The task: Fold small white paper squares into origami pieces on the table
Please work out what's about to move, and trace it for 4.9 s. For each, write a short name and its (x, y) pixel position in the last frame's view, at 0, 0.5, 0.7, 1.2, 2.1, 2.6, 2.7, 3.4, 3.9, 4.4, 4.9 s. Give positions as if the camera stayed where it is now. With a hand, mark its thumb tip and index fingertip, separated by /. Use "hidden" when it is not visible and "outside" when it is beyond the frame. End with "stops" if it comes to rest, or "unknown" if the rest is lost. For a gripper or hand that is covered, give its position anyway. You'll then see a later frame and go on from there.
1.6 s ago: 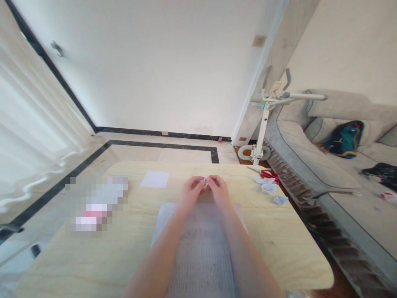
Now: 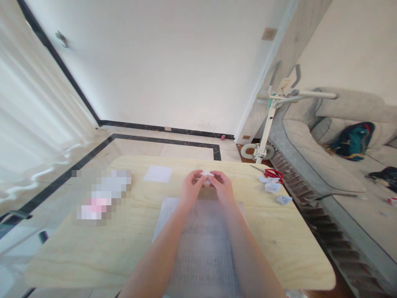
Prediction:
left hand: (206, 176)/(204, 173) (206, 175)/(209, 176) (206, 175)/(208, 176) (205, 175)/(208, 175) (207, 176)/(209, 178) (210, 180)/(212, 179) (209, 180)/(212, 182) (204, 180)/(205, 187) (203, 179)/(205, 184) (204, 180)/(205, 182) (203, 178)/(202, 177)
right hand: (210, 177)/(211, 174) (211, 177)/(211, 173) (211, 176)/(211, 173) (211, 177)/(210, 174) (211, 175)/(210, 174) (213, 176)/(209, 177) (213, 175)/(209, 177) (208, 181)/(206, 174) (210, 184)/(204, 177) stops

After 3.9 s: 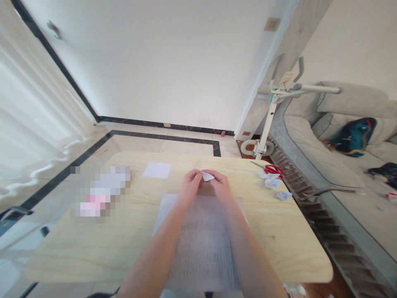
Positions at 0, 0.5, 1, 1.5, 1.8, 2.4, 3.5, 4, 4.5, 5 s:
left hand: (202, 175)/(204, 180) (203, 176)/(205, 179) (202, 175)/(202, 174) (202, 175)/(201, 175) (201, 175)/(202, 175) (202, 175)/(202, 176) (203, 172)/(205, 171) stops

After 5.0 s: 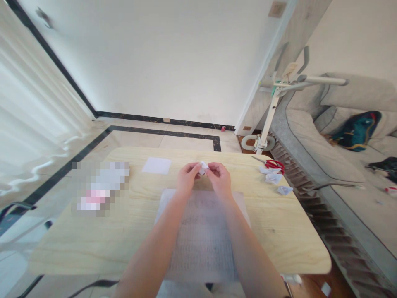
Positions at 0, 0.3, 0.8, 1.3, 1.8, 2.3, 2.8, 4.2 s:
left hand: (201, 164)/(203, 166) (200, 164)/(201, 165) (204, 166)/(204, 164) (207, 172)/(207, 167) (207, 174)/(210, 169) (205, 174)/(212, 166) (207, 173)/(213, 167) (209, 169)/(212, 169)
right hand: (207, 169)/(208, 166) (208, 170)/(209, 167) (210, 169)/(212, 167) stops

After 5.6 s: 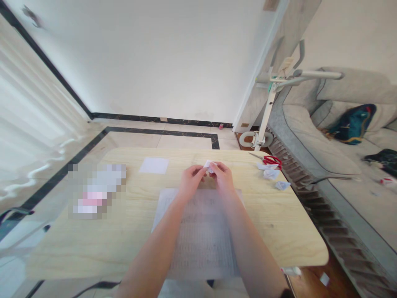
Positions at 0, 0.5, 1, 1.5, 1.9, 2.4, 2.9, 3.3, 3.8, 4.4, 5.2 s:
left hand: (206, 168)/(207, 172) (207, 169)/(209, 169) (205, 168)/(208, 173) (202, 168)/(202, 177) (207, 168)/(207, 171) (202, 166)/(204, 172) (200, 165)/(202, 170) (203, 165)/(204, 170) (202, 166)/(203, 173) (200, 166)/(200, 173) (200, 165)/(199, 173)
right hand: (211, 164)/(210, 166) (212, 164)/(211, 167) (211, 164)/(210, 168) (209, 166)/(208, 168) (210, 165)/(208, 167) (208, 165)/(206, 167) (209, 166)/(206, 164) (207, 166)/(204, 168) (205, 168)/(204, 171) (205, 169)/(207, 174) (207, 167)/(207, 173)

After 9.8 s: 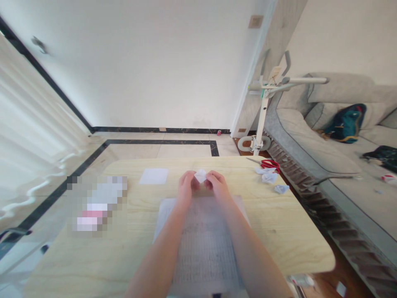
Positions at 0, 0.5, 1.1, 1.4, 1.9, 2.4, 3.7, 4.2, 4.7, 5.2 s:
left hand: (194, 173)/(199, 181) (198, 173)/(199, 179) (200, 176)/(199, 168) (197, 175)/(195, 166) (200, 176)/(201, 172) (200, 173)/(201, 169) (198, 175)/(199, 175) (200, 174)/(198, 173) (202, 175)/(204, 175) (202, 174)/(204, 175)
right hand: (207, 176)/(207, 183) (204, 177)/(204, 178) (206, 175)/(205, 174) (205, 175)/(205, 174) (203, 176)/(202, 174) (201, 180)/(199, 173) (199, 180)/(198, 176) (206, 175)/(204, 173) stops

